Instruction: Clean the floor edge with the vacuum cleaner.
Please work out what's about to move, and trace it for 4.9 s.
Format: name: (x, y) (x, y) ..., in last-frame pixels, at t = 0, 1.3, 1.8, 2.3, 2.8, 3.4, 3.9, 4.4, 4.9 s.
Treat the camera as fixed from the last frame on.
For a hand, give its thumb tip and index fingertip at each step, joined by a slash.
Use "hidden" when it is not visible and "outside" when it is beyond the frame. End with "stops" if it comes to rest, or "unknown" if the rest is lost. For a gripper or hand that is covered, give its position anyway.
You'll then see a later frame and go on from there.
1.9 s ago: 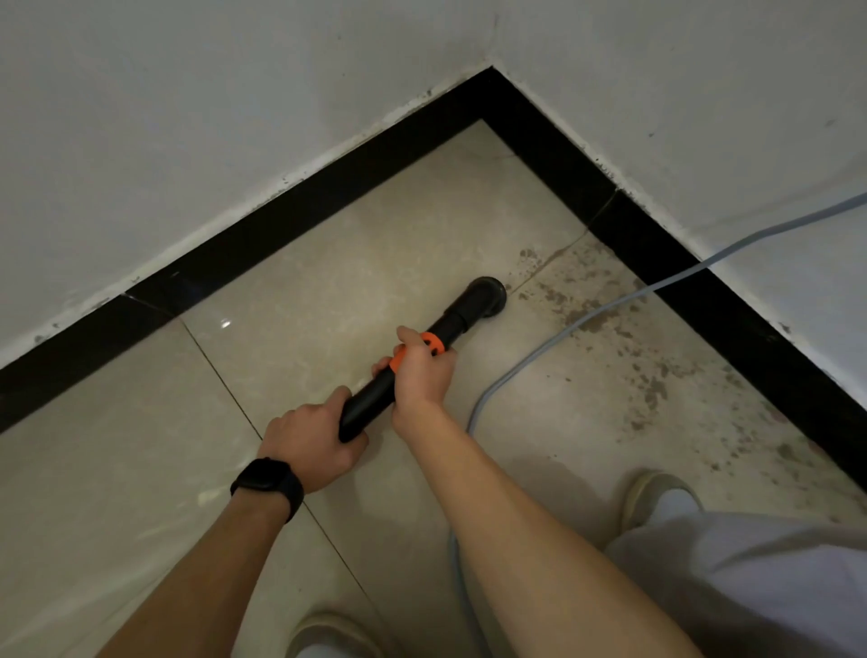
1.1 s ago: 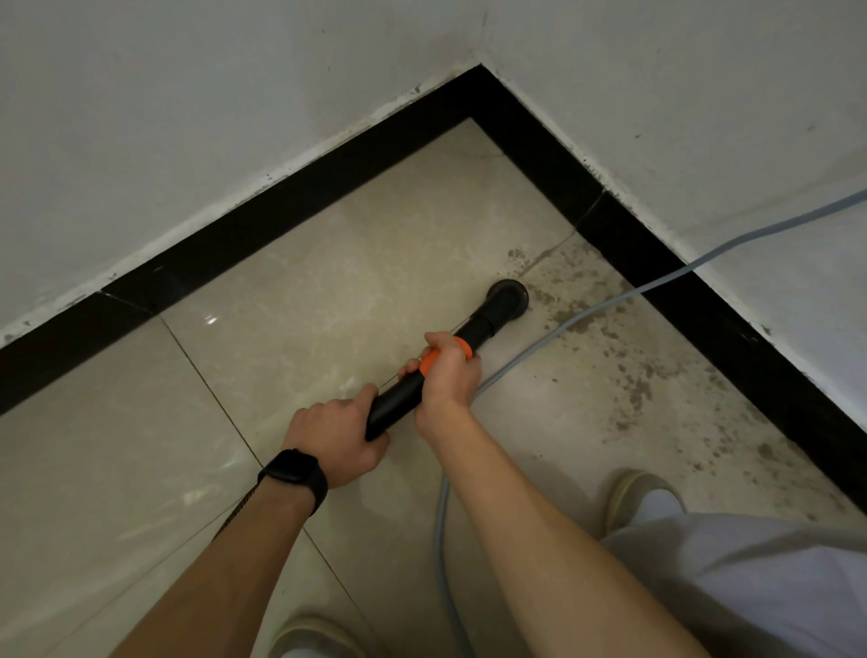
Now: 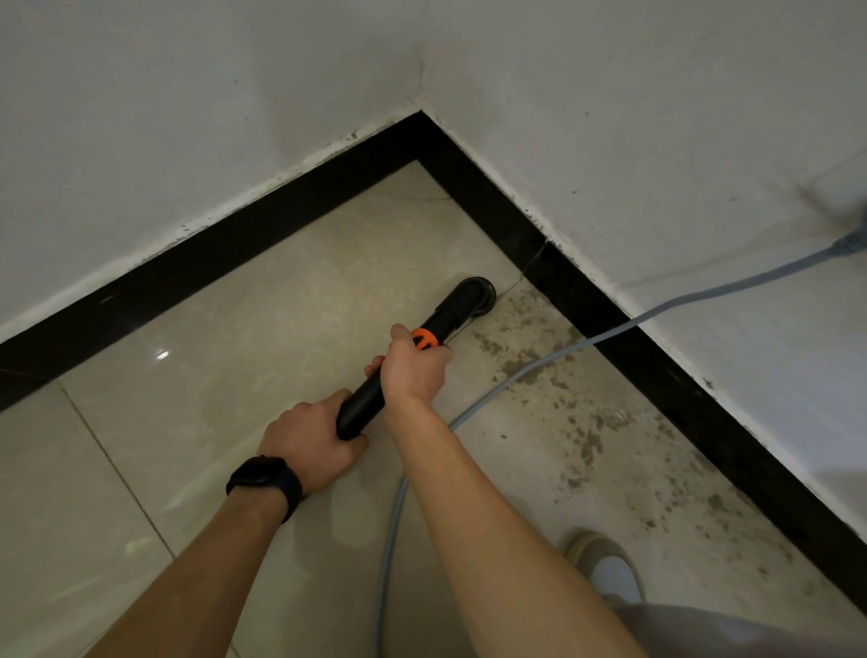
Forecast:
black vacuum wand with orange collar, round brush and hose: (413, 351) (414, 350) (300, 439) (319, 434) (410, 378) (471, 339) (305, 448) (225, 518) (369, 435)
left hand: (361, 432)/(354, 418) (355, 429)/(346, 413) (229, 526)/(216, 511) (254, 519)/(235, 501) (354, 455)/(339, 431) (423, 417)/(408, 389) (231, 522)/(211, 499) (146, 613)/(122, 601) (306, 516)/(289, 494)
right hand: (399, 331)/(415, 339) (396, 331)/(412, 339) (285, 414)/(306, 424) (299, 416)/(318, 424) (388, 360)/(401, 365) (450, 326)/(455, 334) (272, 436)/(285, 434) (187, 509)/(211, 506) (346, 420)/(358, 425)

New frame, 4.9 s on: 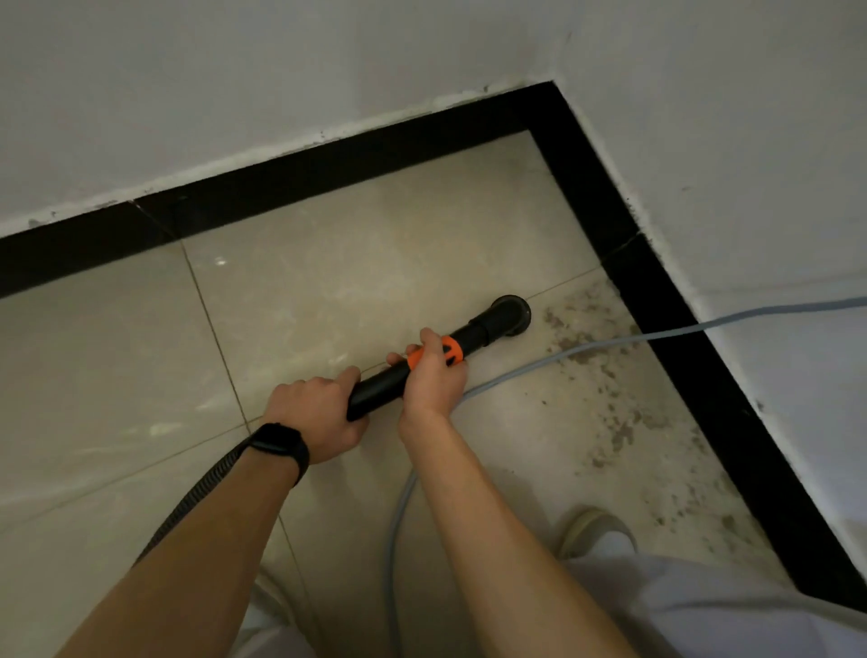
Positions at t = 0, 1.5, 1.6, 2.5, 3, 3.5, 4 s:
black vacuum wand with orange collar, round brush and hose: (435, 355) (520, 308) (527, 303) (545, 300) (444, 335) (494, 330) (533, 321)
left hand: (365, 406)/(354, 385) (453, 357)/(445, 347) (459, 352)/(451, 342) (479, 347)/(470, 332) (369, 381)/(362, 366) (425, 379)/(416, 362) (466, 367)/(455, 349)
right hand: (419, 336)/(426, 345) (510, 283)/(516, 297) (516, 281)/(521, 295) (534, 274)/(535, 288) (442, 314)/(445, 330) (483, 309)/(491, 325) (523, 297)/(528, 312)

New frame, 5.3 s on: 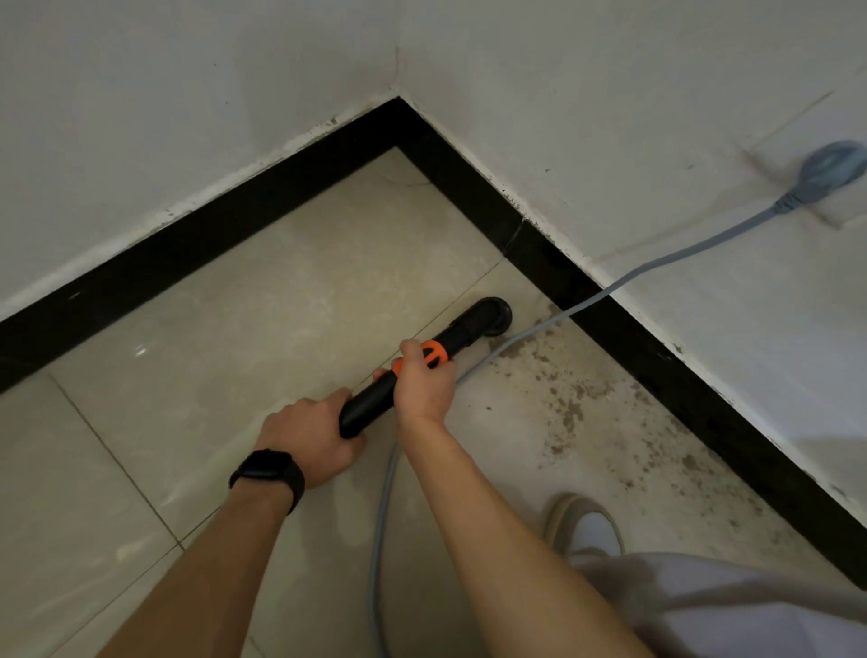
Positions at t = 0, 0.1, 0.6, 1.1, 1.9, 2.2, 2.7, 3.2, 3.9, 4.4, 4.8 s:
black vacuum wand with orange collar, round brush and hose: (421, 361) (398, 368) (372, 407) (421, 381) (477, 354) (486, 346) (376, 400) (321, 457) (395, 471) (330, 460) (280, 476)
left hand: (360, 429)/(351, 413) (336, 439)/(327, 427) (307, 479)/(293, 466) (360, 451)/(347, 439) (420, 420)/(408, 407) (429, 412)/(416, 398) (309, 463)/(295, 444) (245, 519)/(224, 500) (317, 523)/(299, 497) (253, 523)/(236, 502) (207, 553)/(186, 533)
right hand: (404, 347)/(414, 353) (384, 354)/(395, 363) (364, 384)/(372, 400) (411, 362)/(418, 377) (457, 337)/(462, 346) (466, 331)/(470, 343) (357, 381)/(358, 395) (295, 442)/(301, 443) (371, 454)/(373, 454) (308, 442)/(313, 441) (248, 464)/(256, 464)

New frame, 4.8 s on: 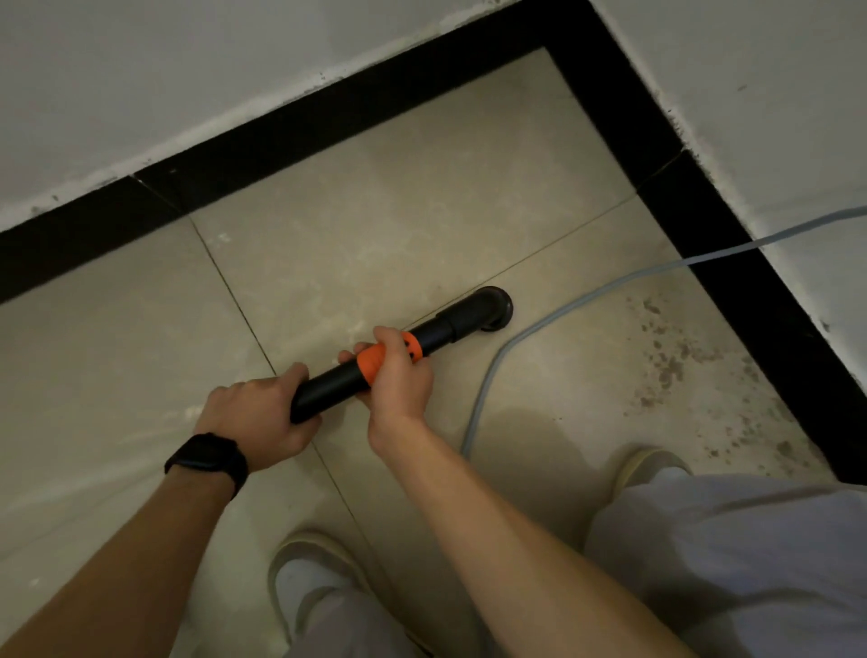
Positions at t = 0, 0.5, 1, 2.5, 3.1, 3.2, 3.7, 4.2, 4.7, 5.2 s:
black vacuum wand with orange collar, round brush and hose: (390, 355) (330, 351) (420, 326) (600, 302) (592, 305) (572, 312) (520, 352) (565, 350) (602, 336) (642, 326)
left hand: (320, 405)/(305, 384) (264, 415)/(241, 398) (349, 380)/(335, 355) (527, 351)/(516, 335) (517, 346)/(506, 324) (497, 350)/(485, 327) (444, 384)/(433, 361) (489, 389)/(477, 369) (527, 377)/(515, 352) (567, 368)/(553, 347)
right hand: (368, 336)/(372, 339) (305, 331)/(314, 336) (396, 308)/(402, 309) (581, 283)/(588, 291) (577, 284)/(581, 291) (558, 293)/(562, 300) (506, 332)/(510, 338) (548, 329)/(553, 338) (585, 317)/(593, 323) (623, 306)/(626, 312)

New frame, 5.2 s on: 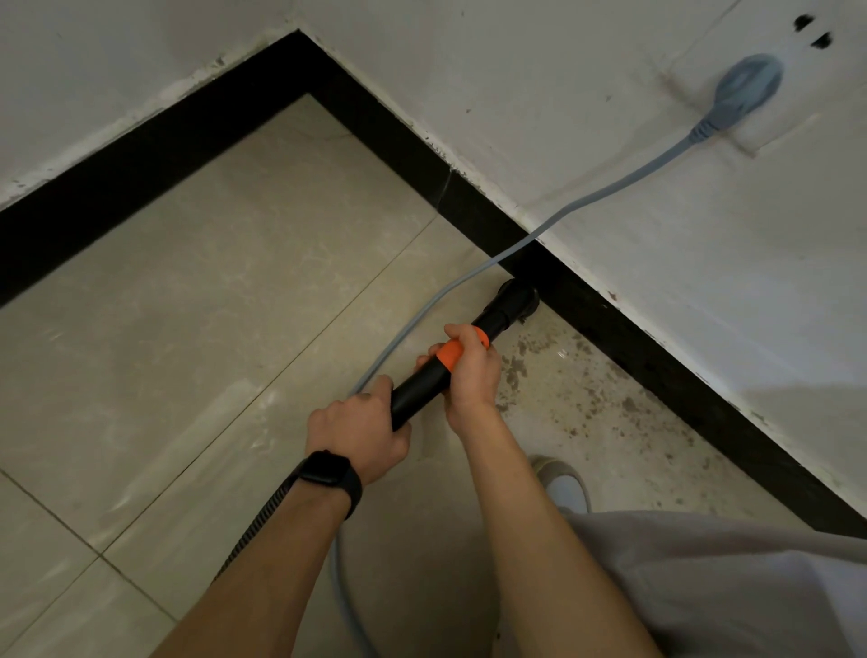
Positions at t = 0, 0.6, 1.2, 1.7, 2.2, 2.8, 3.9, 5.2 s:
black vacuum wand with orange collar, round brush and hose: (462, 347) (376, 384) (377, 354) (379, 382) (325, 498) (282, 483) (396, 450) (477, 356)
left hand: (405, 413)/(386, 395) (310, 447)/(291, 422) (318, 424)/(298, 403) (299, 451)/(286, 422) (198, 549)/(209, 497) (151, 539)/(171, 488) (311, 496)/(310, 470) (399, 419)/(398, 402)
right hand: (440, 334)/(447, 337) (352, 368)/(356, 372) (354, 342)/(359, 344) (359, 366)/(367, 374) (308, 471)/(317, 477) (269, 454)/(276, 461) (388, 423)/(394, 429) (464, 336)/(468, 340)

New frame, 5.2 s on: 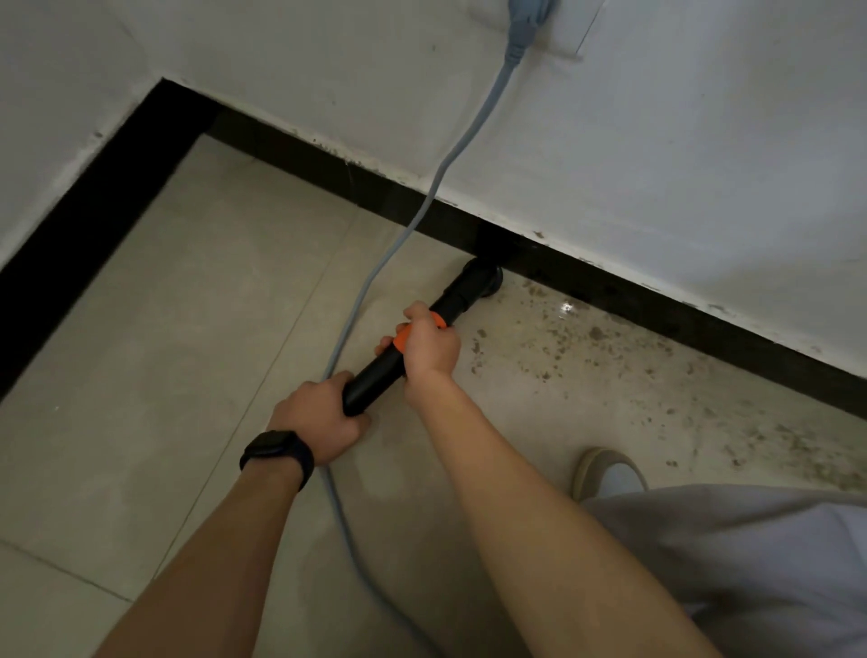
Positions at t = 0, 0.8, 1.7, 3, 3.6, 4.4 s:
black vacuum wand with orange collar, round brush and hose: (420, 332) (378, 470) (407, 423) (474, 365) (394, 334) (406, 461)
left hand: (362, 413)/(357, 397) (307, 542)/(295, 527) (351, 498)/(339, 487) (417, 422)/(403, 408) (348, 404)/(334, 391) (338, 517)/(326, 501)
right hand: (402, 317)/(408, 320) (362, 447)/(371, 452) (389, 404)/(400, 405) (459, 343)/(464, 346) (377, 317)/(382, 320) (393, 438)/(401, 441)

